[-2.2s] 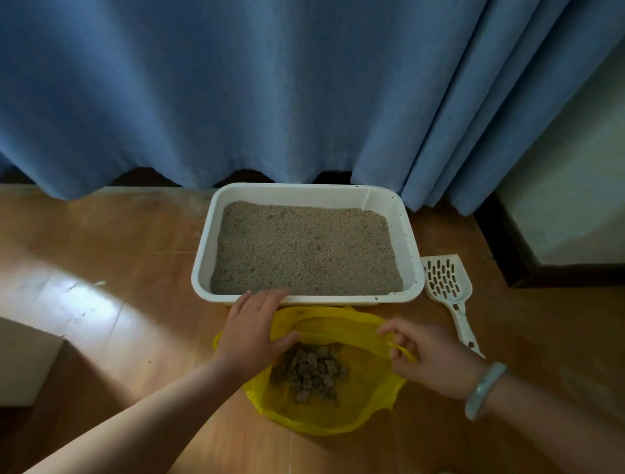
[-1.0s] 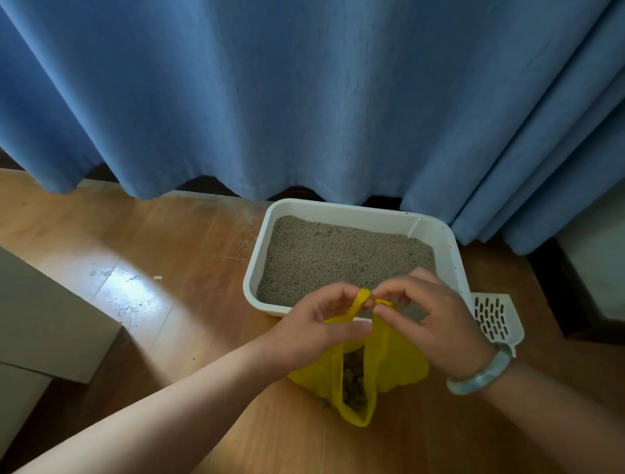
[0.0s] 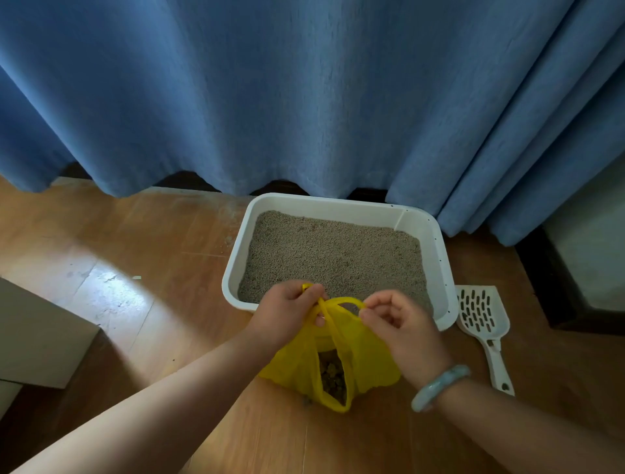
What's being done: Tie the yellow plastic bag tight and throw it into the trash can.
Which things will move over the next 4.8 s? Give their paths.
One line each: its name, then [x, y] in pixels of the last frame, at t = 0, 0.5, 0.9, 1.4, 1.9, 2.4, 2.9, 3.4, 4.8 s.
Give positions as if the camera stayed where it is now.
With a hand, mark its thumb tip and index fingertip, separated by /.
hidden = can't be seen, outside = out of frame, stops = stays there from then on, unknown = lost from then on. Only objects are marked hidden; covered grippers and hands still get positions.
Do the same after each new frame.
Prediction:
yellow plastic bag: [334, 354] [335, 361] [341, 367] [344, 361] [344, 357] [325, 366] [328, 357] [324, 357] [344, 353]
left hand: [320, 284]/[329, 301] [346, 303]/[346, 305] [345, 315]/[340, 308] [327, 314]/[319, 318] [327, 300]/[323, 312] [328, 293]/[326, 301] [316, 295]/[326, 297] [333, 311]/[337, 304] [339, 291]/[346, 294]
right hand: [359, 311]/[362, 307] [330, 325]/[349, 319] [335, 316]/[328, 314] [359, 292]/[359, 281] [348, 313]/[345, 304] [331, 344]/[340, 333] [343, 314]/[351, 306] [325, 319]/[343, 302] [350, 278]/[350, 270]

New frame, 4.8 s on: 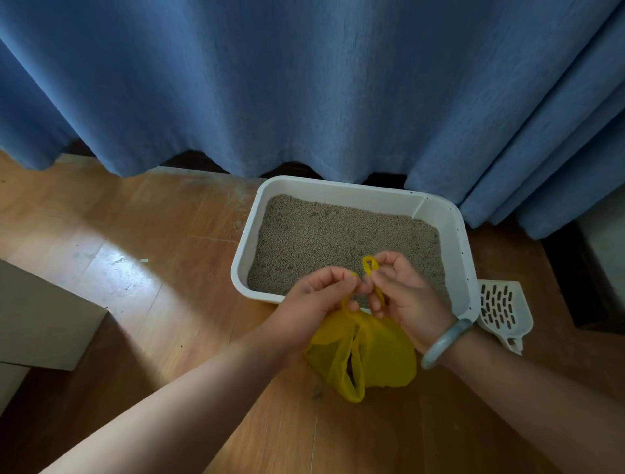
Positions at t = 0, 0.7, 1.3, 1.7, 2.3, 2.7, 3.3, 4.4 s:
yellow plastic bag: [361, 352] [346, 347] [356, 349] [352, 347] [347, 351] [331, 361] [292, 245] hidden
left hand: [358, 286]/[365, 290] [329, 322]/[331, 295] [344, 340]/[350, 307] [348, 313]/[345, 295] [352, 308]/[346, 300] [351, 283]/[345, 283] [282, 36]/[256, 24] unknown
right hand: [369, 271]/[369, 262] [372, 308]/[369, 303] [373, 320]/[373, 321] [381, 299]/[379, 299] [340, 304]/[348, 288] [333, 313]/[323, 289] [327, 274]/[327, 216] unknown

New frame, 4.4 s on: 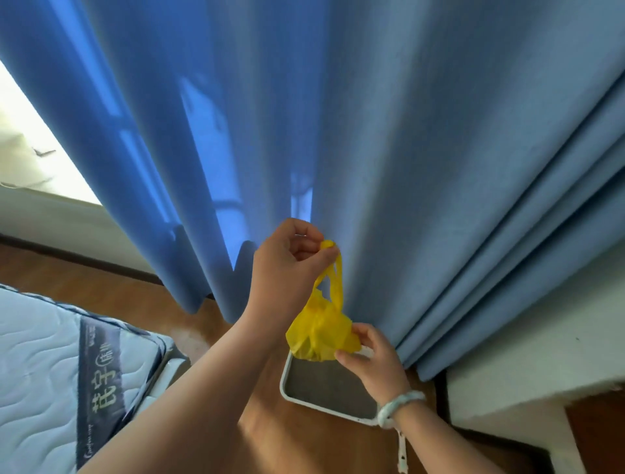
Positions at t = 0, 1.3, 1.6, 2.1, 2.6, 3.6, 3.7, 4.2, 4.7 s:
yellow plastic bag: [321, 325] outside hidden hidden hidden hidden hidden hidden hidden
right hand: [334, 355]/[343, 332] outside unknown

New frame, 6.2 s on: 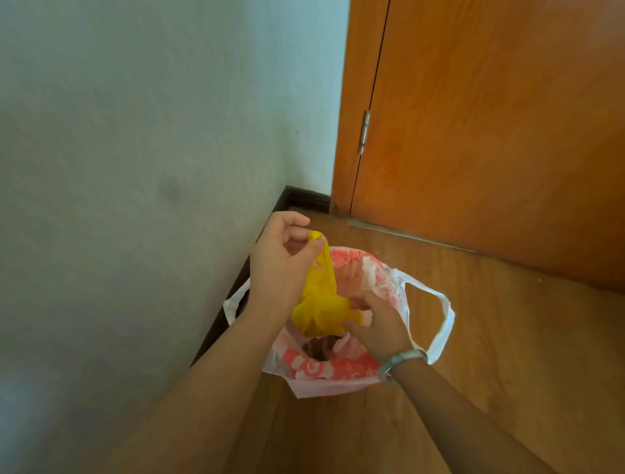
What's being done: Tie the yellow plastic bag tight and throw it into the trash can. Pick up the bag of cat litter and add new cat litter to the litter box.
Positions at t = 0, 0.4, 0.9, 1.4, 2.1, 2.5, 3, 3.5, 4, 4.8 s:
yellow plastic bag: [320, 305] [326, 335] [331, 321] [331, 321] [331, 321] [331, 321] hidden hidden hidden hidden
left hand: [320, 237]/[310, 222] [330, 294]/[319, 278] [341, 250]/[330, 230] unknown
right hand: [345, 320]/[343, 298] [347, 320]/[352, 303] [359, 270]/[361, 248] unknown

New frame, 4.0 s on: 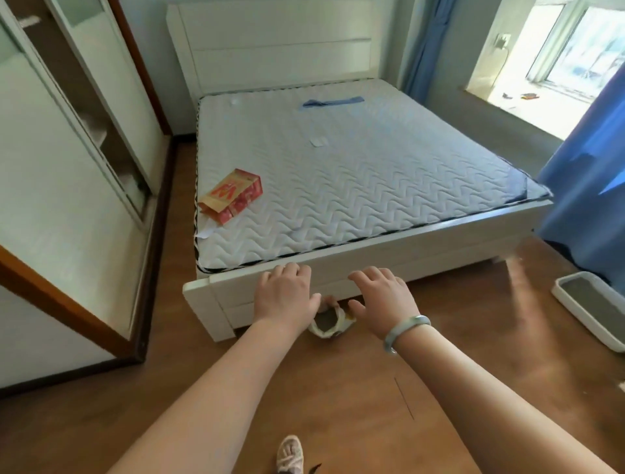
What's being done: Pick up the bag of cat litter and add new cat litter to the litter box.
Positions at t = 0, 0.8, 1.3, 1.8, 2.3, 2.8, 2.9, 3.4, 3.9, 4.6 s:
bag of cat litter: [330, 319] [330, 319] [330, 319] [330, 319] [327, 320] [346, 312] [354, 306] [428, 255] [523, 245] outside
left hand: [320, 287]/[307, 265] [328, 240]/[320, 231] [330, 292]/[325, 283] [325, 316]/[321, 303] [316, 321]/[320, 308] [330, 310]/[338, 296] [338, 302]/[348, 288] [405, 240]/[424, 224] [498, 222]/[521, 212] [612, 194]/outside
right hand: [346, 295]/[347, 271] [345, 245]/[346, 233] [340, 293]/[339, 285] [333, 316]/[333, 308] [338, 320]/[335, 308] [361, 313]/[355, 301] [371, 306]/[365, 294] [455, 260]/[446, 242] [562, 254]/[549, 236] outside

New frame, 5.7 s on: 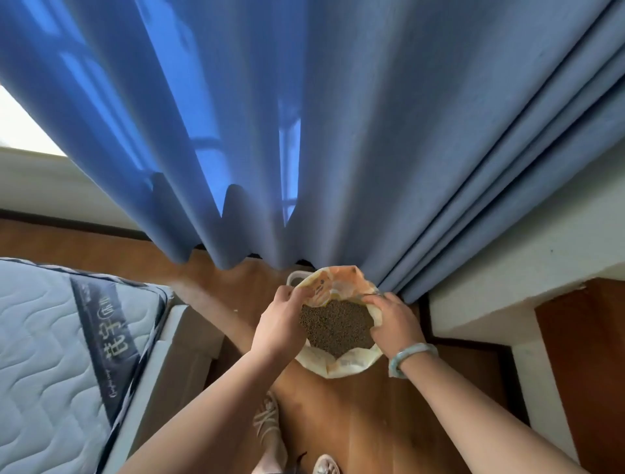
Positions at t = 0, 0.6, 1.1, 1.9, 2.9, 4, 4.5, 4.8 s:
bag of cat litter: [337, 323] [285, 276] [257, 281] [267, 297] [261, 305] [273, 299] [282, 298] [287, 298]
left hand: [291, 326]/[310, 289] [256, 278]/[268, 257] [234, 282]/[243, 263] [253, 295]/[258, 277] [242, 300]/[226, 300] [253, 291]/[247, 282] [266, 286]/[266, 281] [274, 285]/[273, 280]
right hand: [382, 323]/[359, 294] [313, 276]/[302, 259] [275, 283]/[268, 270] [260, 292]/[257, 280] [263, 304]/[261, 290] [282, 297]/[281, 282] [296, 295]/[297, 280] [303, 295]/[303, 281]

